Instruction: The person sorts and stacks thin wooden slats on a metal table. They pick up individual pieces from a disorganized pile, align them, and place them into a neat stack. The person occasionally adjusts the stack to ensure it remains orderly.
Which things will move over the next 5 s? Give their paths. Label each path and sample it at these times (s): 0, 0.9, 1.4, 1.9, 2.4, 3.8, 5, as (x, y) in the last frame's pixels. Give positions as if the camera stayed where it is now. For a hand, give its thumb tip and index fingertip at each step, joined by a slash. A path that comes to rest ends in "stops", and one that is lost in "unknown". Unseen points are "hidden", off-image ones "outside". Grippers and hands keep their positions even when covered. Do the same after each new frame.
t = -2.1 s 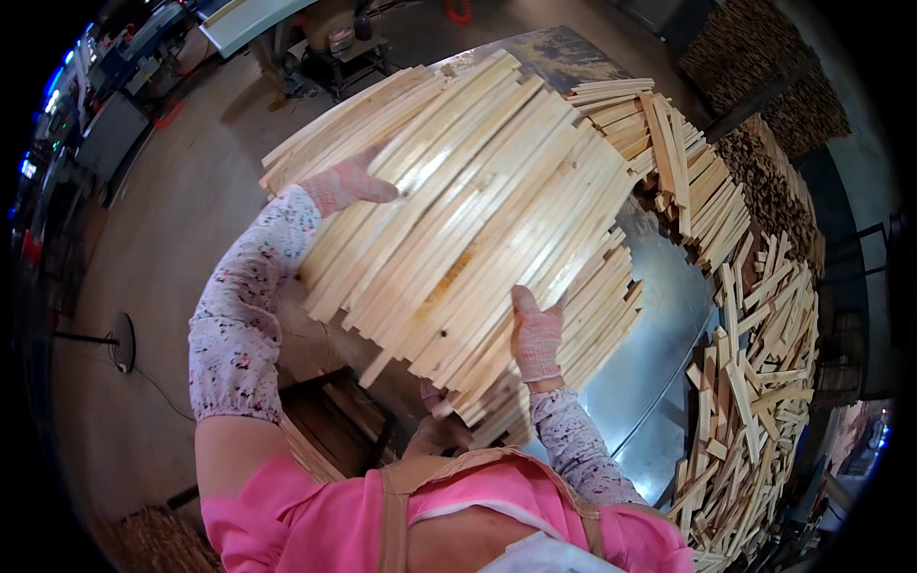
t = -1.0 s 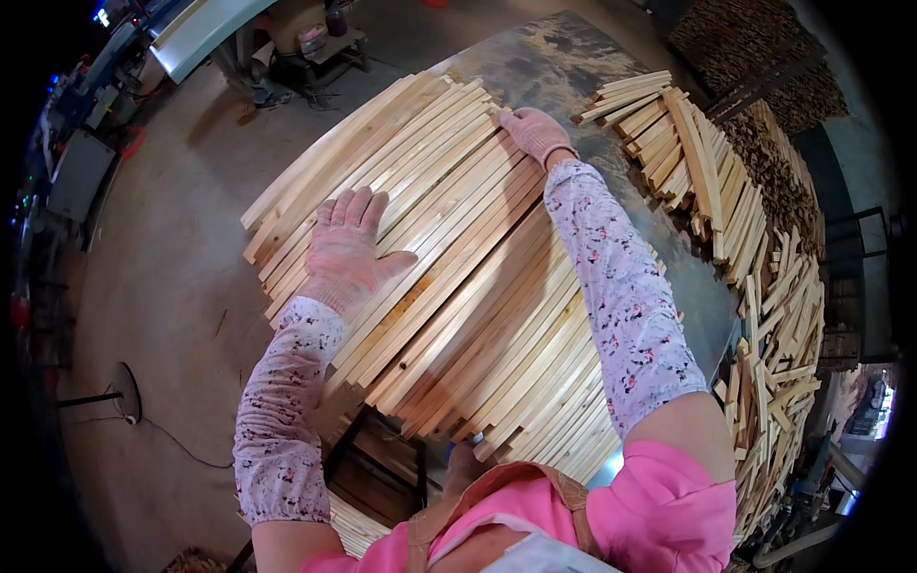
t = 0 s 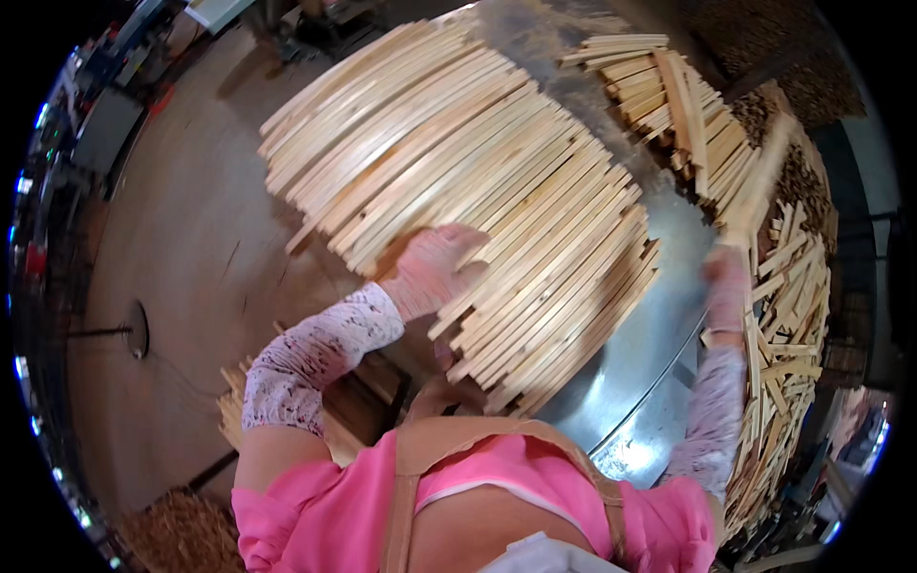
broad pale wooden slat: hidden (414, 144) (409, 129) (397, 133) hidden hidden hidden
golden wooden slat: hidden hidden hidden hidden hidden (694, 430) (401, 82)
left hand: (482, 259)/(482, 227) (341, 217)/(327, 196) (328, 219)/(317, 204) (295, 210)/(297, 210) (338, 226)/(327, 199) (654, 442)/(656, 406) (358, 125)/(342, 88)
right hand: (722, 262)/(715, 264) (600, 332)/(616, 323) (513, 70)/(529, 61) (530, 52)/(539, 48) (642, 284)/(658, 272) (678, 468)/(687, 462) (559, 301)/(580, 299)

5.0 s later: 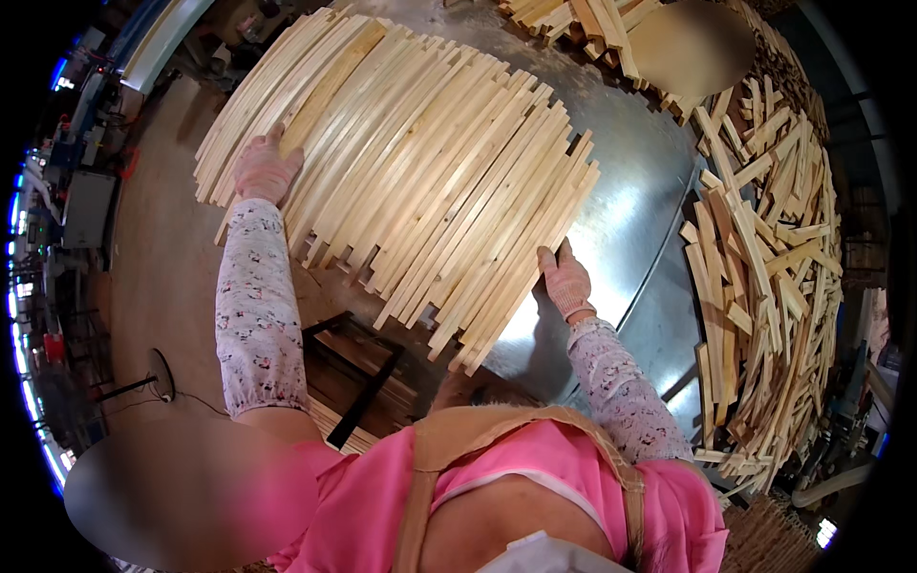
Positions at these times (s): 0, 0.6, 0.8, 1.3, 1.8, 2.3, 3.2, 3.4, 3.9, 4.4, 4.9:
golden wooden slat: (318, 103) (413, 155) (439, 171) (451, 141) (437, 175) (437, 175) (437, 175) (437, 175) (437, 175) (437, 175) (412, 155)
pale wooden slat: hidden hidden hidden hidden (745, 343) (668, 297) hidden hidden hidden hidden hidden
whitish wooden slat: hidden hidden hidden (780, 307) (780, 307) (780, 307) (791, 242) (832, 233) hidden hidden hidden
pale curved wooden slat: (754, 266) (754, 266) (754, 266) (754, 266) (754, 266) (754, 266) (754, 266) (742, 263) (686, 301) (545, 261) (548, 276)
yellowish curved wooden slat: hidden hidden hidden hidden hidden hidden (781, 254) (781, 254) (797, 248) (666, 266) hidden
left hand: (298, 153)/(272, 125) (370, 203)/(364, 166) (398, 209)/(393, 193) (391, 206)/(377, 178) (652, 366)/(658, 337) (676, 318)/(667, 304) (713, 305)/(706, 266) (726, 270)/(739, 240) (644, 311)/(634, 289) (587, 299)/(593, 269) (360, 231)/(330, 207)
right hand: (542, 249)/(565, 239) (534, 247)/(559, 237) (538, 249)/(561, 239) (671, 303)/(683, 291) (737, 359)/(751, 347) (732, 373)/(745, 363) (790, 286)/(792, 280) (825, 268)/(833, 269) (770, 244)/(771, 233) (671, 287)/(673, 260) (722, 348)/(738, 329)

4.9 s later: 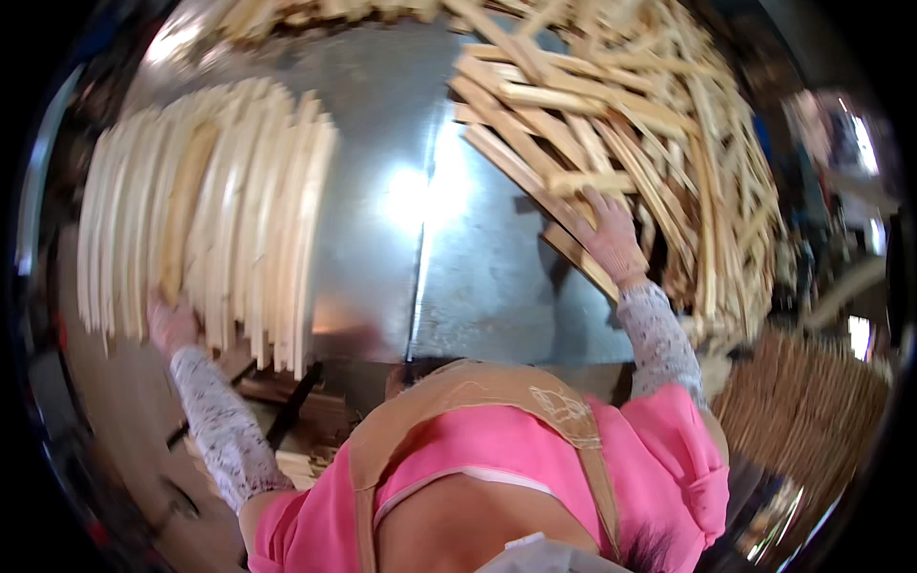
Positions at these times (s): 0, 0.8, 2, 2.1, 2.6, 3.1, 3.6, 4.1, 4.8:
golden wooden slat: (182, 215) (154, 239) (154, 239) (154, 239) (154, 239) (154, 239) hidden hidden hidden
tan wooden slat: (533, 186) (470, 171) (169, 247) (179, 230) (178, 216) (171, 260) stops
pinkish wooden slat: hidden hidden (487, 144) (473, 179) (317, 275) (317, 275) hidden hidden hidden
pinkish wooden slat: hidden hidden hidden hidden (538, 203) (507, 270) (310, 240) (318, 276) hidden
pair of tan wooden slats: hidden hidden hidden hidden hidden (544, 205) (484, 182) (413, 234) (331, 248)
left hand: (183, 294)/(160, 288) (504, 227)/(495, 219) (183, 280)/(155, 270) (188, 276)/(161, 257) (183, 276)/(151, 246) (479, 297)/(475, 283) (327, 269)/(298, 240) (404, 285)/(403, 275) (361, 315)/(338, 283)
right hand: (577, 214)/(586, 183) (504, 178)/(510, 158) (545, 198)/(551, 171) (509, 231)/(508, 210) (403, 290)/(402, 269) (529, 287)/(529, 277) (510, 246)/(529, 215) (413, 245)/(431, 240) (469, 196)/(474, 186)

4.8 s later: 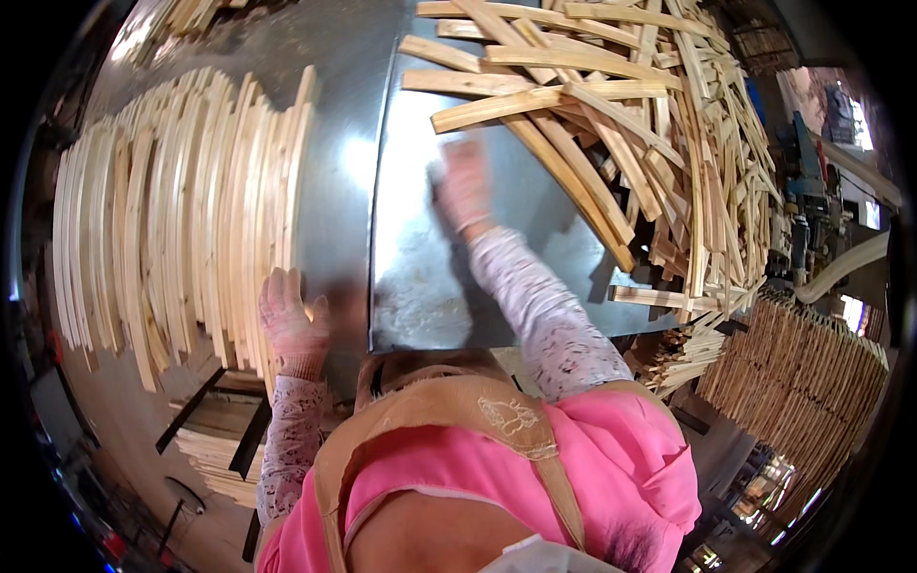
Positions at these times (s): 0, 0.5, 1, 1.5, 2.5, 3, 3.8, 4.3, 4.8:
yellowish knotted wooden slat: (545, 97) (465, 179) (427, 259) (330, 253) (314, 234) (317, 245) hidden hidden hidden
golden wooden slat: (552, 165) (528, 175) (458, 235) (421, 222) (331, 239) (332, 244) hidden hidden hidden
pinkish knotted wooden slat: hidden (421, 50) (421, 50) (421, 50) (417, 118) (406, 214) (388, 174) (543, 108) (514, 71)
yellowish curved wooden slat: hidden (494, 123) (494, 123) (494, 123) (494, 123) (494, 123) (494, 123) (516, 143) (335, 234)
left hand: (322, 299)/(295, 266) (458, 218)/(443, 171) (406, 311)/(386, 276) (343, 290)/(315, 250) (339, 302)/(327, 270) (334, 288)/(338, 271) (374, 171)/(384, 167) (431, 222)/(420, 202) (312, 345)/(289, 352)
right hand: (437, 165)/(443, 153) (474, 184)/(474, 177) (453, 268)/(470, 217) (416, 221)/(427, 200) (410, 131)/(422, 105) (404, 261)/(425, 217) (391, 268)/(386, 257) (525, 190)/(524, 178) (509, 147)/(499, 143)

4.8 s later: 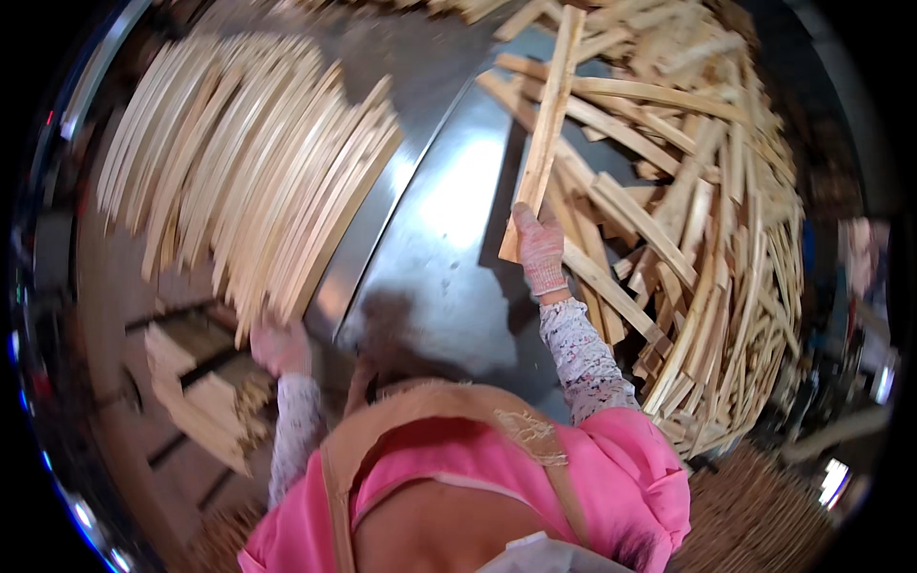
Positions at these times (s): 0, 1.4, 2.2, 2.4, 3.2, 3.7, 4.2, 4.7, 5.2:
long curved wooden slat: hidden hidden (566, 198) (597, 225) (362, 207) stops
small bunch of golden wooden slats: hidden hidden (593, 289) (593, 289) (523, 273) (404, 229) (396, 237) (414, 250) (426, 243)
curved tan wooden slat: hidden hidden hidden hidden (614, 227) (600, 208) (390, 365) (463, 292) (619, 237)
left hand: (292, 313)/(271, 311) (396, 509)/(399, 510) (415, 295)/(403, 257) (462, 256)/(448, 218) (408, 287)/(393, 246) (407, 255)/(400, 238) (397, 263)/(393, 241) (399, 277)/(397, 253) (383, 315)/(368, 280)
right hand: (521, 206)/(515, 201) (367, 212)/(377, 206) (539, 211)/(535, 211) (522, 253)/(523, 243) (508, 322)/(536, 301) (563, 202)/(560, 207) (526, 355)/(514, 335) (517, 266)/(511, 262) (529, 168)/(534, 151)

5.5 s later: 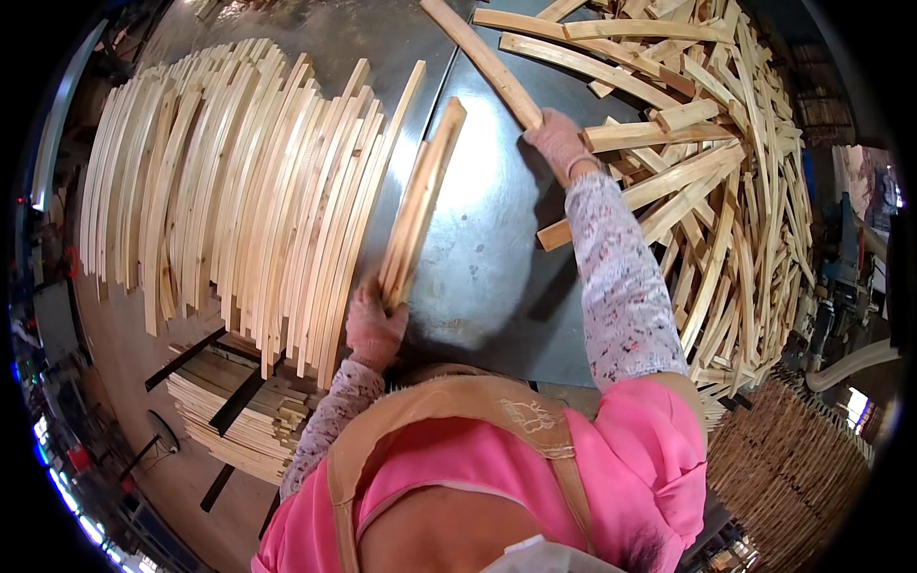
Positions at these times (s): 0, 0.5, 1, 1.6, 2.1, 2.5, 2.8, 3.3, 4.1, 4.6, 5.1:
small bunch of golden wooden slats: (415, 215) (417, 202) (214, 168) (201, 218) (182, 266) (202, 447) (241, 412) (234, 405) (249, 402) stops
pale curved wooden slat: (499, 80) (518, 135) hidden hidden hidden hidden hidden hidden hidden hidden hidden
thin tan wooden slat: hidden hidden hidden hidden hidden hidden hidden hidden (228, 397) (234, 372) (221, 375)
left hand: (403, 306)/(374, 278) (395, 294)/(370, 266) (201, 245)/(183, 224) (196, 230)/(168, 210) (185, 308)/(144, 284) (220, 456)/(211, 474) (245, 417)/(238, 433) (236, 417)/(236, 430) (254, 409)/(247, 426) (255, 408)/(245, 424) (256, 416)/(254, 418)
right hand: (527, 131)/(539, 122) (544, 150)/(522, 148) (492, 186)/(496, 172) (362, 264)/(387, 233) (346, 260)/(376, 224) (365, 235)/(383, 211) (386, 213)/(416, 197) (394, 235)/(406, 221) (183, 406)/(178, 398) (166, 383)/(168, 369) (188, 398)/(180, 391)

